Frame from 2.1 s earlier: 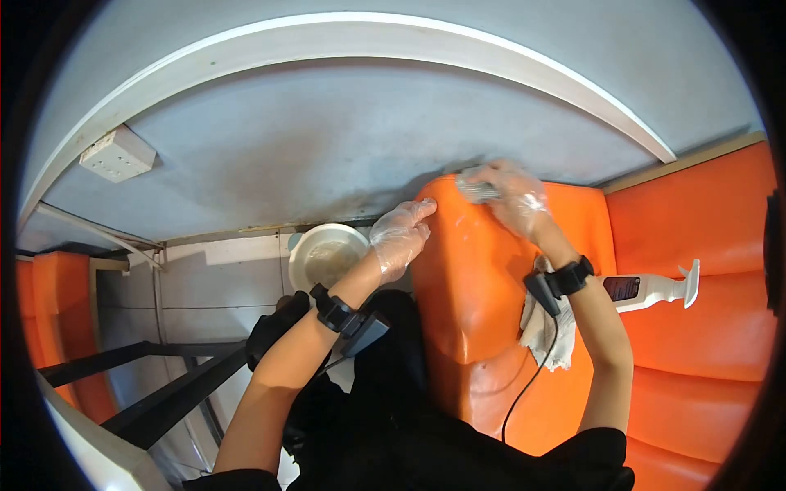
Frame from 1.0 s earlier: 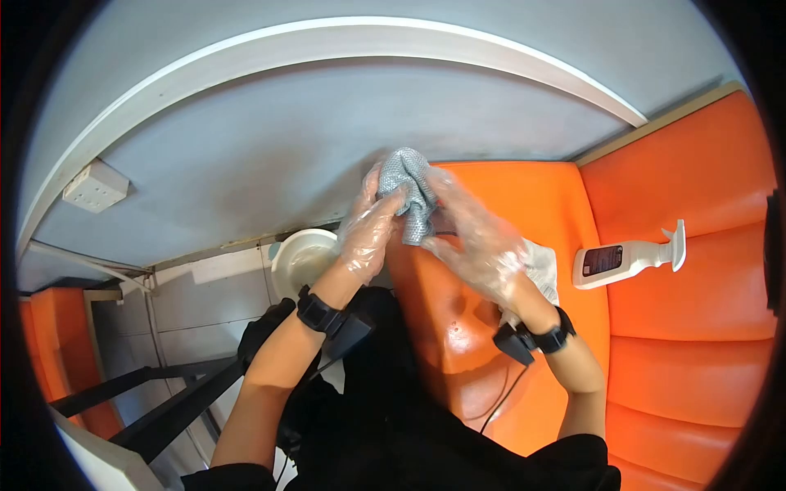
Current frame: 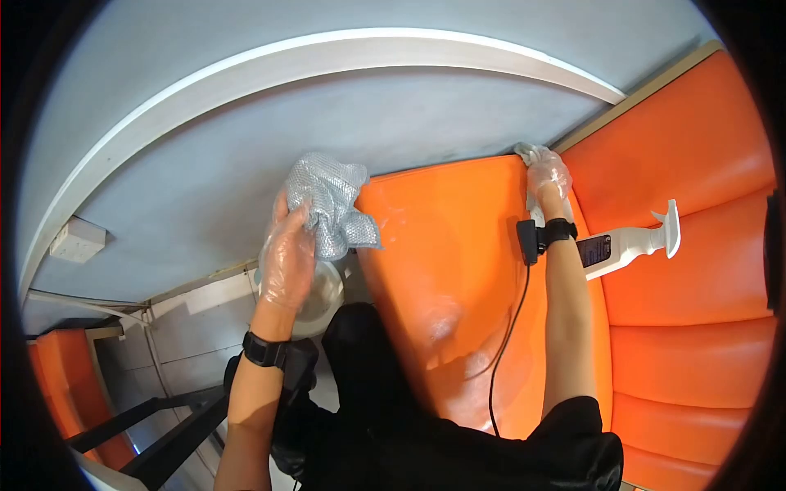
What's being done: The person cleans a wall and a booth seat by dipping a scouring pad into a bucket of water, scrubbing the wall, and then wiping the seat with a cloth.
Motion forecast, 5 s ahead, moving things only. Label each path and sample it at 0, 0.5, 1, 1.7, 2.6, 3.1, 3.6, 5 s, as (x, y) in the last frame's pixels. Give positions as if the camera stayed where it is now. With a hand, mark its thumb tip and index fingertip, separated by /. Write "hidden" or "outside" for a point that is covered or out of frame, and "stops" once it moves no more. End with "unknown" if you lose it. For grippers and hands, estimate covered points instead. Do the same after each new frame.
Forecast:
silver mesh scouring cloth: (329, 203) (308, 194) (299, 195) (291, 204) (365, 205) (371, 187) (434, 128) (429, 119)
pale grey wiping cloth: (533, 178) (432, 236) (515, 190) (414, 290) (488, 221) stops
left hand: (304, 202)/(306, 178) (281, 196)/(282, 171) (267, 200)/(267, 174) (263, 206)/(258, 179) (366, 220)/(369, 188) (348, 210)/(370, 183) (410, 151)/(442, 131) (407, 130)/(439, 102)
right hand: (532, 157)/(537, 153) (393, 245)/(375, 219) (516, 202)/(519, 175) (389, 324)/(363, 320) (555, 147)/(540, 121) (472, 131)/(454, 118) (455, 137)/(443, 124) (442, 154)/(442, 114)

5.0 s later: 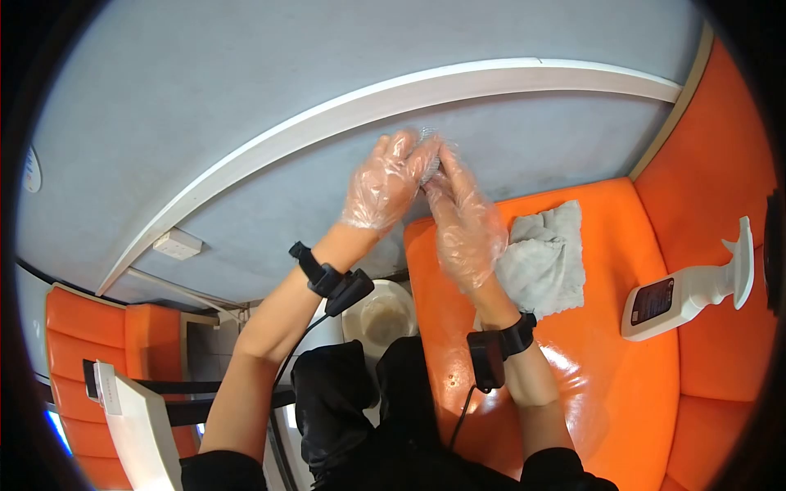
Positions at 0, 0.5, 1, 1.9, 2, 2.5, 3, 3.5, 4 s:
silver mesh scouring cloth: (429, 160) (437, 170) (440, 173) (432, 169) (439, 169) (339, 170) (349, 174) (375, 211) (514, 177)
left hand: (414, 173)/(436, 142) (422, 195)/(438, 170) (425, 189)/(442, 165) (421, 184)/(437, 157) (423, 185)/(439, 161) (325, 196)/(335, 156) (341, 192)/(352, 156) (377, 231)/(361, 195) (409, 268)/(407, 241)
right hand: (441, 193)/(442, 153) (443, 198)/(448, 167) (444, 197)/(448, 167) (437, 201)/(446, 161) (439, 202)/(447, 167) (436, 209)/(432, 178) (431, 211)/(425, 184) (381, 216)/(396, 193) (506, 161)/(541, 156)

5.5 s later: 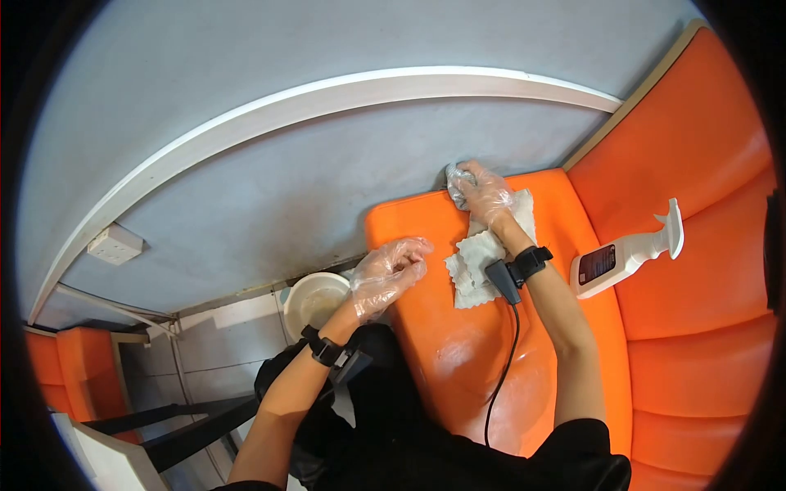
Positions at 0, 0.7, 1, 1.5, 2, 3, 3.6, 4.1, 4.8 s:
silver mesh scouring cloth: (458, 184) (494, 183) (493, 173) (398, 193) (396, 197) (478, 164) (427, 186) (421, 181) (426, 178)
left hand: (423, 269)/(429, 254) (422, 254)/(437, 241) (422, 270)/(437, 259) (420, 269)/(436, 265) (408, 195)/(392, 162) (457, 184)/(481, 177) (410, 201)/(422, 191) (392, 200)/(407, 189) (420, 202)/(433, 183)
right hand: (454, 179)/(463, 168) (501, 172)/(500, 168) (506, 198)/(505, 191) (400, 208)/(408, 205) (416, 176)/(398, 186) (558, 182)/(544, 171) (544, 182)/(535, 176) (532, 221)/(532, 215) (533, 212)/(535, 199)

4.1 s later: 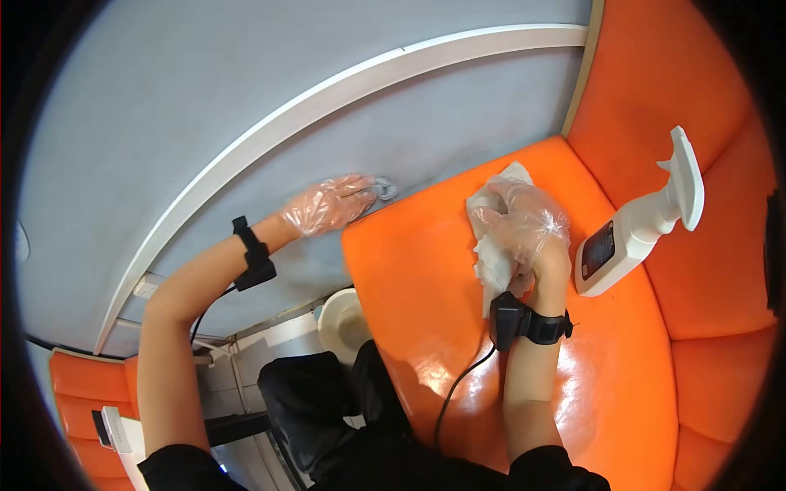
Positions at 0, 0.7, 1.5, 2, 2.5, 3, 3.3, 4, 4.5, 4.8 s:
silver mesh scouring cloth: (378, 191) (373, 189) (415, 174) (481, 139) (483, 145) (458, 156) (466, 134) (434, 92) (377, 129) (284, 180)
left hand: (351, 217)/(367, 203) (369, 216)/(384, 193) (402, 202)/(406, 194) (475, 163)/(476, 154) (476, 168)/(476, 162) (447, 176)/(448, 170) (479, 160)/(478, 152) (424, 130)/(443, 109) (368, 169)/(380, 143) (284, 220)/(289, 191)
right hand: (486, 211)/(494, 202) (485, 199)/(495, 182) (488, 206)/(491, 189) (490, 198)/(495, 190) (496, 195)/(504, 199) (495, 194)/(501, 199) (498, 200)/(496, 190) (490, 203)/(491, 202) (488, 204)/(490, 201) (482, 203)/(486, 192)

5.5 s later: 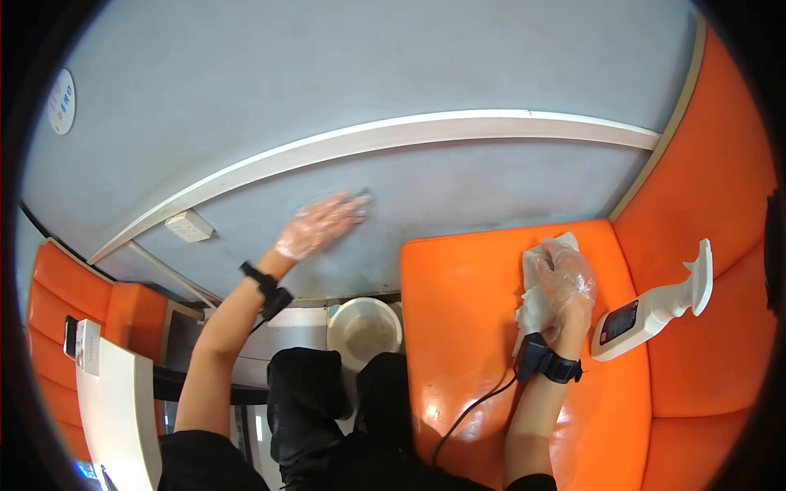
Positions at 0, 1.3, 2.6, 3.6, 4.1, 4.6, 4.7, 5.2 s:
silver mesh scouring cloth: (355, 204) (417, 219) (316, 256) (360, 252) (357, 247) (387, 227) (384, 230) (385, 239)
left hand: (342, 228)/(354, 209) (417, 243)/(433, 223) (301, 243)/(319, 240) (342, 248)/(343, 238) (349, 247)/(357, 234) (334, 239)/(343, 229) (334, 238)/(343, 229) (323, 233)/(333, 224)
right hand: (545, 260)/(552, 244) (495, 245)/(500, 229) (330, 251)/(343, 235) (369, 244)/(389, 232) (351, 260)/(366, 233) (383, 246)/(398, 220) (383, 248)/(398, 223) (382, 256)/(406, 234)

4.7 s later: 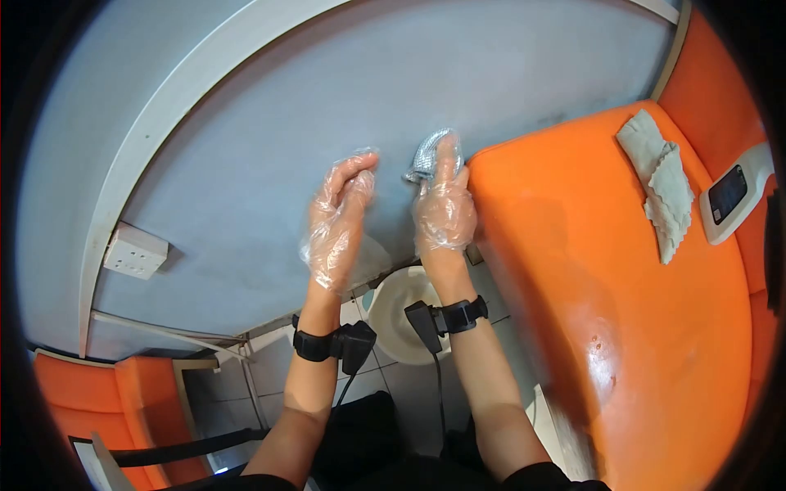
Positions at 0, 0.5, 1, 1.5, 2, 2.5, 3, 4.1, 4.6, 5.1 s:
silver mesh scouring cloth: (429, 156) (431, 170) (414, 179) (380, 193) (369, 205) (272, 173) (318, 167) (412, 133) (421, 140) (396, 162)
left hand: (367, 175)/(374, 161) (348, 169)/(356, 154) (326, 171)/(338, 164) (360, 195)/(351, 186) (378, 199)/(359, 187) (293, 187)/(263, 164) (313, 200)/(339, 178) (444, 171)/(452, 160) (450, 173)/(460, 162) (428, 202)/(431, 192)
right hand: (432, 184)/(448, 138) (433, 197)/(458, 155) (421, 210)/(447, 162) (400, 173)/(402, 161) (404, 185)/(380, 171) (423, 178)/(410, 161) (428, 196)/(427, 179) (440, 204)/(431, 194) (441, 200)/(433, 190) (446, 202)/(437, 191)

